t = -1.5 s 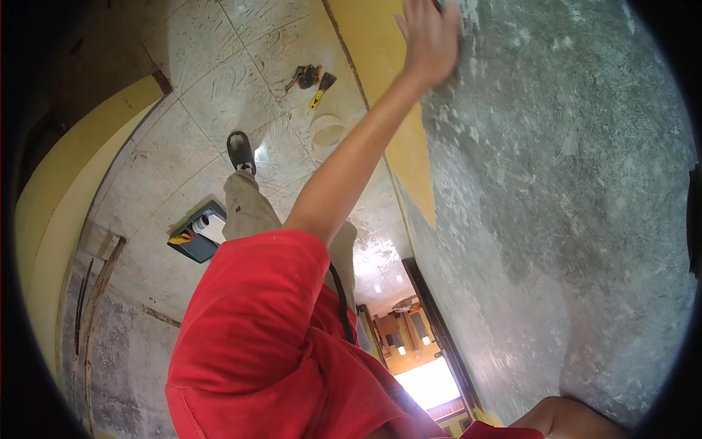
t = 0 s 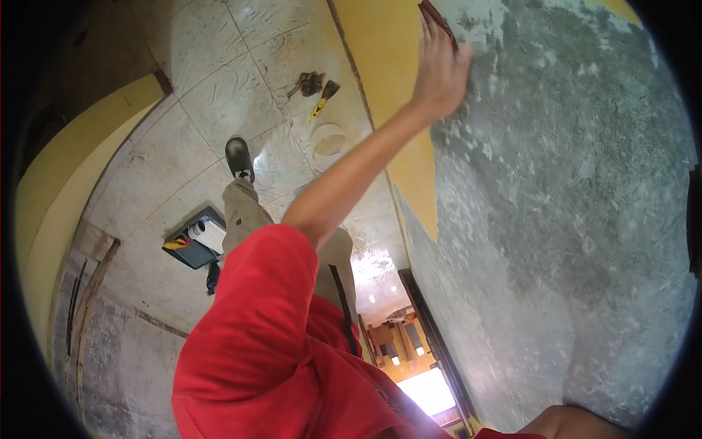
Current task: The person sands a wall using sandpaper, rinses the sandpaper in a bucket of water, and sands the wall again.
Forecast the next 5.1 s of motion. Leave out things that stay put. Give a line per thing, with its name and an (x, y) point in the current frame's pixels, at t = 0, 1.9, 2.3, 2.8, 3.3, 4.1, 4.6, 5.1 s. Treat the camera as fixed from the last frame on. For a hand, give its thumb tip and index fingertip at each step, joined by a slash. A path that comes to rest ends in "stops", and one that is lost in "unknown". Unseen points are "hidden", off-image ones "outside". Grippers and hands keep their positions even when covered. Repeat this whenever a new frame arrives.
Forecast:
folded dark red sandpaper: (438, 22) hidden (464, 38) (478, 44) (430, 34) (318, 51) stops

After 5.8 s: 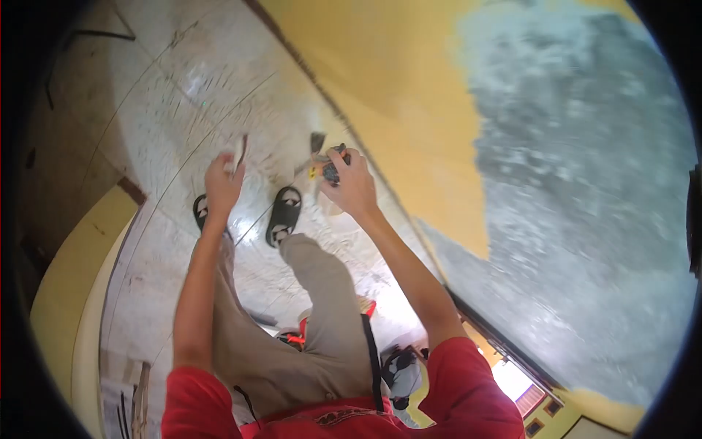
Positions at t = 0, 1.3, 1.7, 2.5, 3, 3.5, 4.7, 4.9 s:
folded dark red sandpaper: (240, 153) (274, 202) (277, 212) (290, 216) (293, 216) (284, 225) (285, 213) (280, 217)
dark gray and orange rag: (335, 164) (522, 95) (593, 51) (666, 113) (498, 130) (417, 115) (488, 22) (423, 126)
left hand: (242, 164)/(232, 156) (281, 213)/(274, 206) (284, 222)/(276, 216) (296, 225)/(289, 219) (298, 227)/(290, 220) (291, 232)/(284, 225) (291, 223)/(283, 217) (287, 225)/(276, 217)
right hand: (327, 181)/(333, 153) (527, 112)/(520, 95) (573, 69)/(577, 25) (652, 118)/(653, 86) (510, 147)/(500, 130) (430, 122)/(415, 105) (481, 22)/outside (424, 138)/(412, 125)

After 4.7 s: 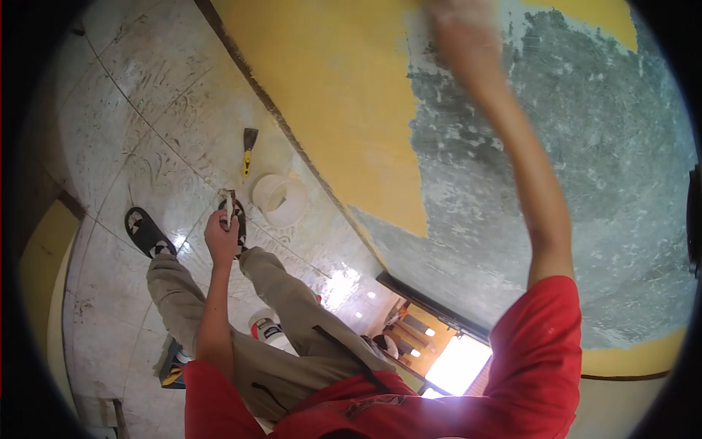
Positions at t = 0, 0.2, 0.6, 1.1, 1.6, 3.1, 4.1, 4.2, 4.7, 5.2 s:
folded dark red sandpaper: (229, 209) (225, 213) (241, 209) (228, 149) (269, 88) (304, 111) (284, 207) (287, 209) (307, 211) (295, 205)
dark gray and orange rag: (431, 16) (357, 115) (337, 118) (246, 120) stops
left hand: (235, 219)/(226, 214) (231, 221)/(220, 215) (247, 222)/(231, 213) (232, 166)/(221, 155) (268, 108)/(266, 96) (281, 102)/(278, 108) (283, 206)/(286, 206) (286, 208)/(289, 207) (303, 199)/(307, 206) (295, 200)/(292, 199)
right hand: (433, 16)/outside (362, 123)/(351, 111) (333, 139)/(324, 124) (293, 110)/(300, 91) (403, 106)/(416, 97) (310, 120)/(325, 111) (287, 212)/(285, 209) (290, 212)/(287, 209) (306, 214)/(305, 210) (294, 217)/(290, 215)

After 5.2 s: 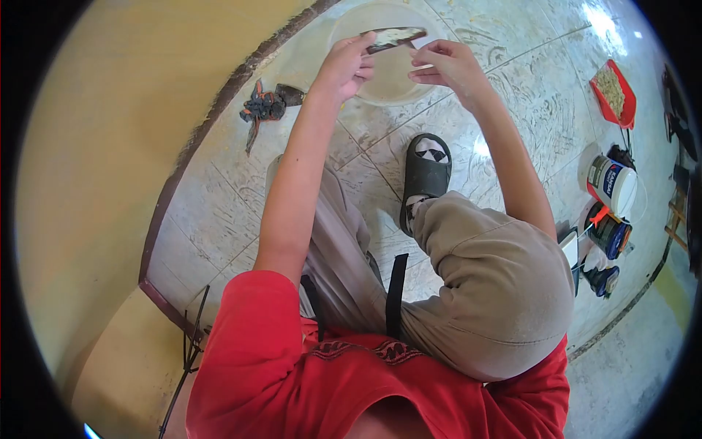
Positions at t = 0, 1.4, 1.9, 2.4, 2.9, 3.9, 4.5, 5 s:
folded dark red sandpaper: (394, 38) hidden hidden hidden (384, 49) (374, 33) (384, 43) (384, 36)
left hand: (379, 37)/(377, 43) (347, 53)/(366, 54) (349, 55)/(365, 56) (348, 48)/(370, 50) (367, 38)/(378, 44) (389, 47)/(379, 22) (385, 69)/(387, 42) (372, 66)/(387, 39)
right hand: (416, 51)/(416, 54) (387, 68)/(378, 64) (399, 51)/(394, 47) (390, 56)/(379, 49) (407, 57)/(409, 52) (419, 54)/(418, 50) (414, 54)/(421, 46) (418, 56)/(429, 50)

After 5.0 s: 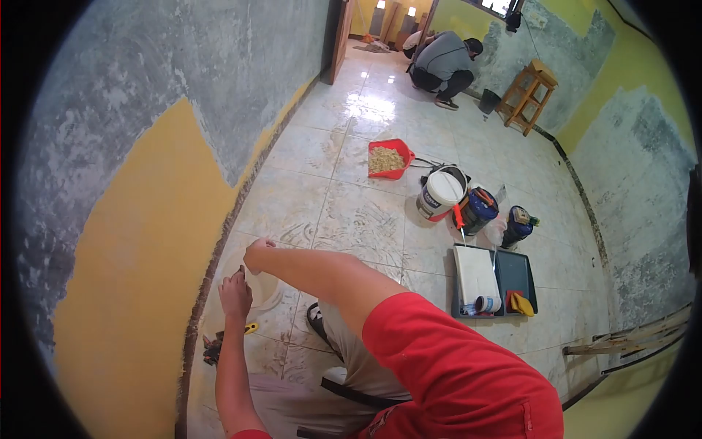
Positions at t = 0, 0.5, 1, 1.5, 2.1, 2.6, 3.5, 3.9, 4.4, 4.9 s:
folded dark red sandpaper: (241, 271) (181, 295) hidden hidden hidden hidden hidden hidden hidden hidden
left hand: (246, 289)/(243, 271) (179, 299)/(182, 294) unknown
right hand: (262, 270)/(266, 263) (251, 264)/(249, 255) (249, 265)/(248, 256) (238, 272)/(239, 263) unknown

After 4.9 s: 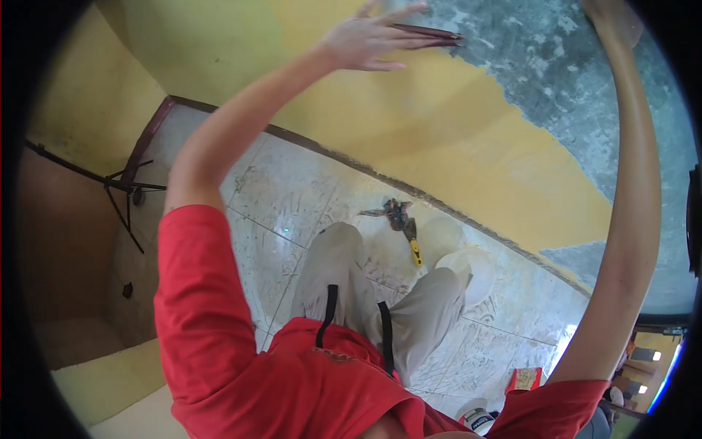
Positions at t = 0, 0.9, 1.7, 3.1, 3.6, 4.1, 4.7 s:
folded dark red sandpaper: (428, 35) (423, 29) outside (466, 0) (353, 102) (308, 157) (468, 19)
left hand: (397, 74)/(439, 41) (394, 67)/(433, 30) (432, 44)/outside (469, 36)/outside unknown

